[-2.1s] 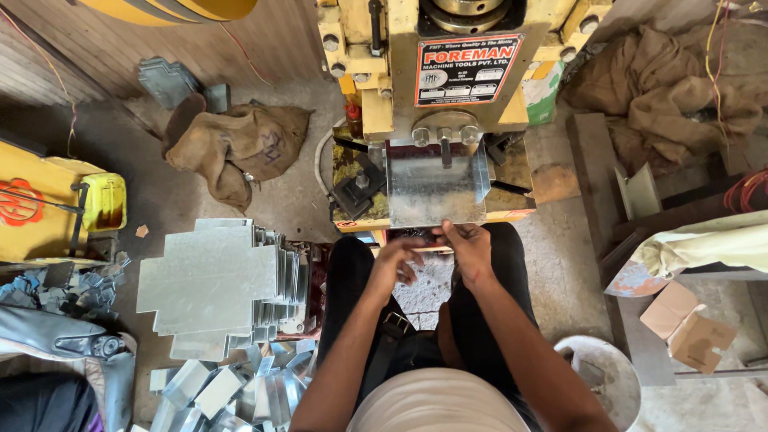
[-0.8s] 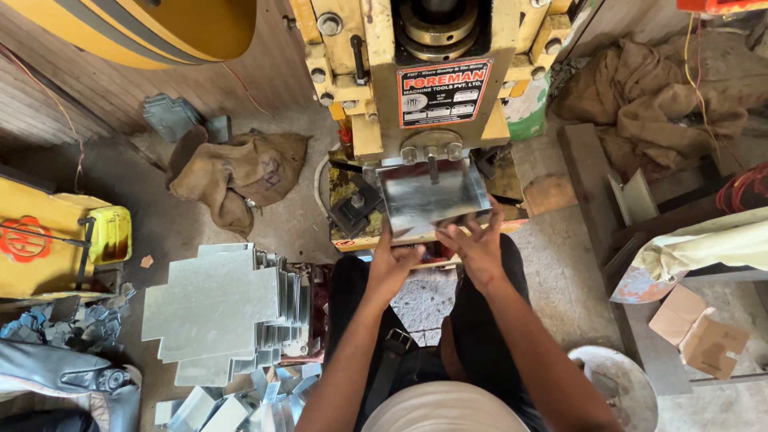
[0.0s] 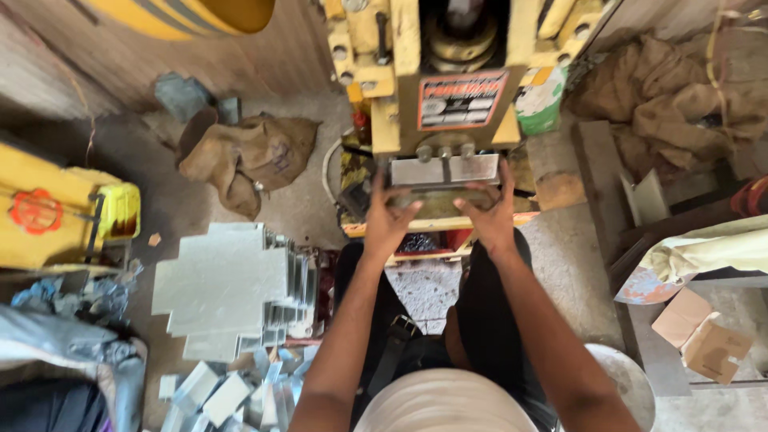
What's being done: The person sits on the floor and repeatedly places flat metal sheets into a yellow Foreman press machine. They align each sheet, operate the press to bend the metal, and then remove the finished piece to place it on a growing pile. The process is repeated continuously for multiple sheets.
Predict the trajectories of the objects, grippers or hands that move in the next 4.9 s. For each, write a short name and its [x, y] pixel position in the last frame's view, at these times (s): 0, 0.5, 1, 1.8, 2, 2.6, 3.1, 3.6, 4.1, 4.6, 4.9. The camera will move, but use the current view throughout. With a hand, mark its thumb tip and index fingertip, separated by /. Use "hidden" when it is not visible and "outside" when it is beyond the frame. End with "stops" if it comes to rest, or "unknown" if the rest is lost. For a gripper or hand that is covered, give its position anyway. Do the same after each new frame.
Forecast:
galvanized metal sheet: [444, 180] [430, 210] outside hidden hidden hidden hidden hidden hidden hidden hidden
galvanized metal sheet: [220, 283] [220, 283] [220, 283] [208, 281] [161, 267] [436, 275] [450, 209] [443, 199] [444, 183] [447, 202] [437, 212]
left hand: [418, 206]/[387, 174] [405, 264]/[392, 244] [326, 239]/[316, 232] [182, 314]/[140, 332] [146, 286]/[107, 291] [432, 319]/[441, 319] [402, 247]/[400, 232] [396, 226]/[401, 218] [369, 219]/[395, 216] [391, 245]/[429, 231] [416, 244]/[411, 226]
right hand: [458, 204]/[501, 164] [488, 211]/[492, 204] [349, 330]/[337, 327] [414, 266]/[405, 266] [407, 264]/[398, 264] [514, 241]/[477, 247] [495, 234]/[497, 209] [495, 214]/[495, 193] [532, 200]/[498, 190] [471, 256]/[453, 237] [497, 253]/[487, 256]

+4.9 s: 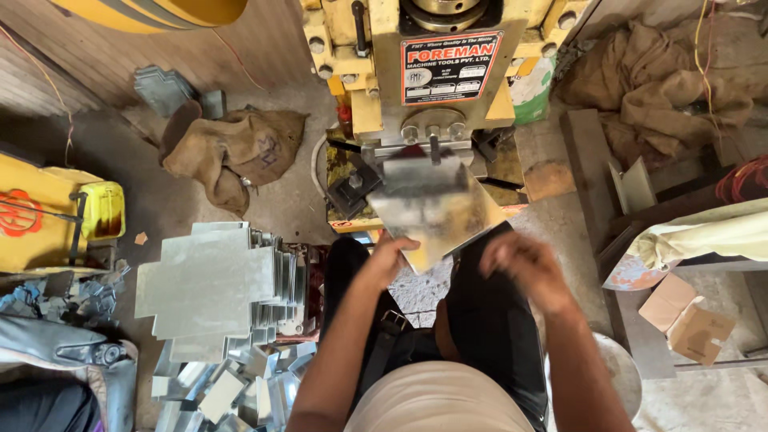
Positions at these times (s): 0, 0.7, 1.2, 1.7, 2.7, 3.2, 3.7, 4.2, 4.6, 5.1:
galvanized metal sheet: [436, 210] [436, 193] [436, 193] [444, 185] [435, 184] [444, 172] [450, 230] [442, 179] [443, 170] [448, 186]
left hand: [415, 242]/[409, 224] [395, 233]/[401, 228] [371, 220]/[396, 224] [381, 214]/[410, 207] [409, 243]/[418, 239] [444, 185]/[451, 204] [401, 223]/[417, 225] [410, 210]/[391, 188] [405, 198]/[390, 176] [419, 218]/[392, 173]
right hand: [497, 252]/[487, 255] [489, 224]/[491, 202] [515, 202]/[488, 197] [493, 188]/[487, 183] [448, 218]/[446, 220] [484, 217]/[463, 215] [502, 197]/[468, 187] [463, 206]/[490, 173] [466, 198]/[489, 176] [474, 199]/[491, 172]

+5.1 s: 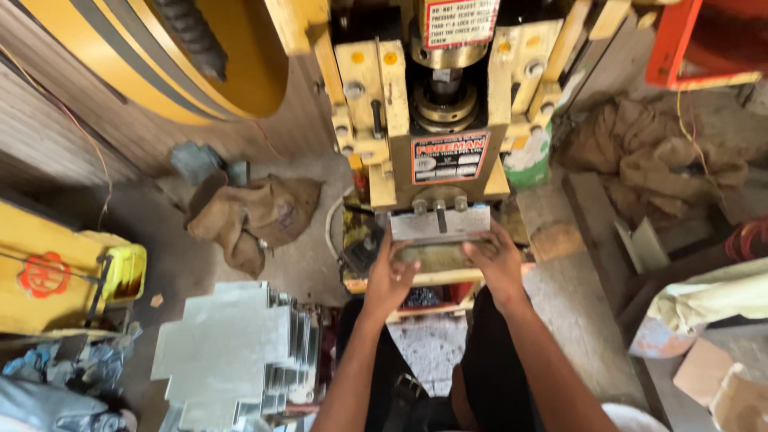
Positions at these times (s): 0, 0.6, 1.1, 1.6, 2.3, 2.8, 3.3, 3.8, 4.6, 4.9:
galvanized metal sheet: [440, 234] [400, 262] outside hidden hidden hidden hidden hidden hidden hidden
galvanized metal sheet: [222, 346] [222, 346] [222, 346] [205, 341] [334, 296] [440, 271] [440, 250] [439, 248] [444, 247] [434, 259]
left hand: [416, 266]/[388, 225] [414, 335]/[392, 298] [314, 303]/[305, 280] [168, 355]/[115, 376] [282, 299]/[264, 294] [382, 286]/[381, 282] [398, 280]/[400, 269] [381, 272]/[393, 265] [407, 297]/[417, 272] [407, 292]/[393, 257]
right hand: [467, 245]/[481, 219] [455, 270]/[458, 252] [370, 337]/[352, 348] [412, 316]/[396, 321] [453, 317]/[445, 290] [491, 288]/[489, 267] [490, 264]/[491, 244] [502, 254]/[489, 245] [456, 317]/[444, 293] [501, 290]/[496, 286]

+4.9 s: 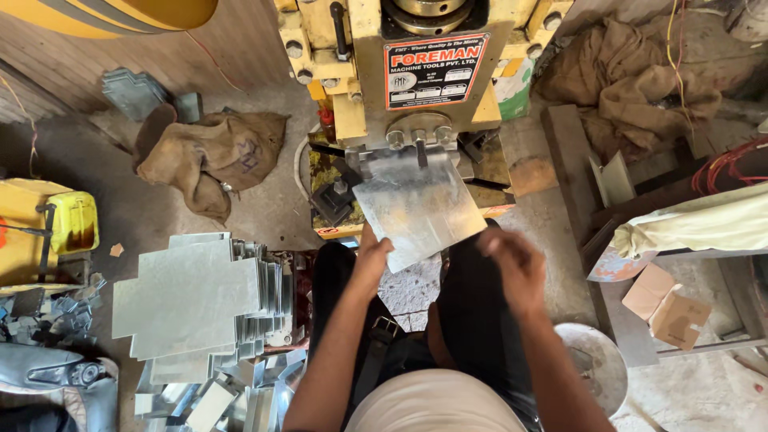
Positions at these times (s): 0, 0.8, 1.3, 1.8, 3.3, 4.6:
galvanized metal sheet: [420, 210] [419, 194] [438, 187] [444, 200] [419, 175] [416, 168]
left hand: [392, 244]/[377, 208] [372, 231]/[377, 218] [346, 222]/[373, 211] [391, 232]/[402, 221] [421, 192]/[435, 201] [381, 203]/[365, 176]
right hand: [491, 242]/[486, 238] [476, 221]/[475, 202] [515, 196]/[490, 184] [461, 226]/[463, 213] [477, 220]/[449, 232] [445, 196]/[462, 170]

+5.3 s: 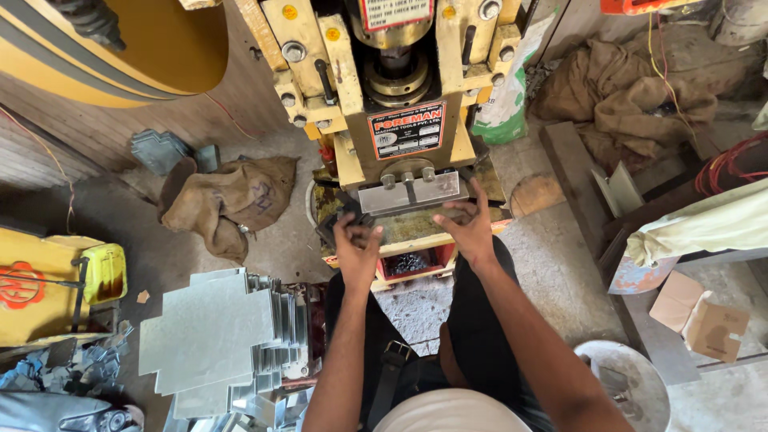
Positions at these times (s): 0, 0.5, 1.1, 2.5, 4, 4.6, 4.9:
galvanized metal sheet: [410, 204] [427, 234] [251, 417] hidden hidden hidden hidden
galvanized metal sheet: [205, 335] [205, 335] [205, 335] [205, 335] [205, 335] [205, 335] [174, 372]
left hand: [380, 229]/[353, 214] [404, 272]/[385, 251] [415, 351]/[412, 341] [197, 232]/[157, 200] [225, 378]/[193, 319] [185, 352]/[145, 358] [131, 412]/outside
right hand: [439, 218]/[469, 182] [475, 230]/[475, 229] [295, 399]/[289, 363] [531, 96]/[550, 64] [586, 166]/[638, 113] [423, 336]/[418, 303] [415, 358]/[407, 342]

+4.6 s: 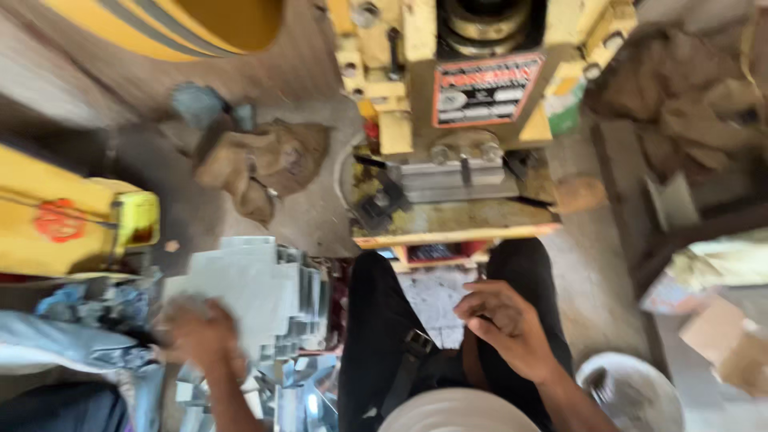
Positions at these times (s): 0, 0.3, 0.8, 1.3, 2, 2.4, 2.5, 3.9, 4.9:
galvanized metal sheet: [234, 294] [196, 314] [211, 292] [187, 315] [310, 264] [455, 243] [460, 242] [461, 208] [458, 224]
left hand: [207, 298]/[167, 297] [147, 347]/[119, 373] [200, 330]/[154, 358] [156, 324]/[101, 344] [263, 298]/[252, 302] [412, 264]/[405, 241] [417, 263]/[408, 241] [387, 241]/[416, 252] [408, 246]/[412, 254]
right hand: [467, 318]/[465, 284] [447, 338]/[440, 322] [414, 327]/[405, 317] [410, 320]/[400, 310] [445, 289]/[438, 261] [496, 269]/[494, 250] [497, 259]/[497, 240] [555, 213]/[516, 204] [507, 256]/[506, 240]

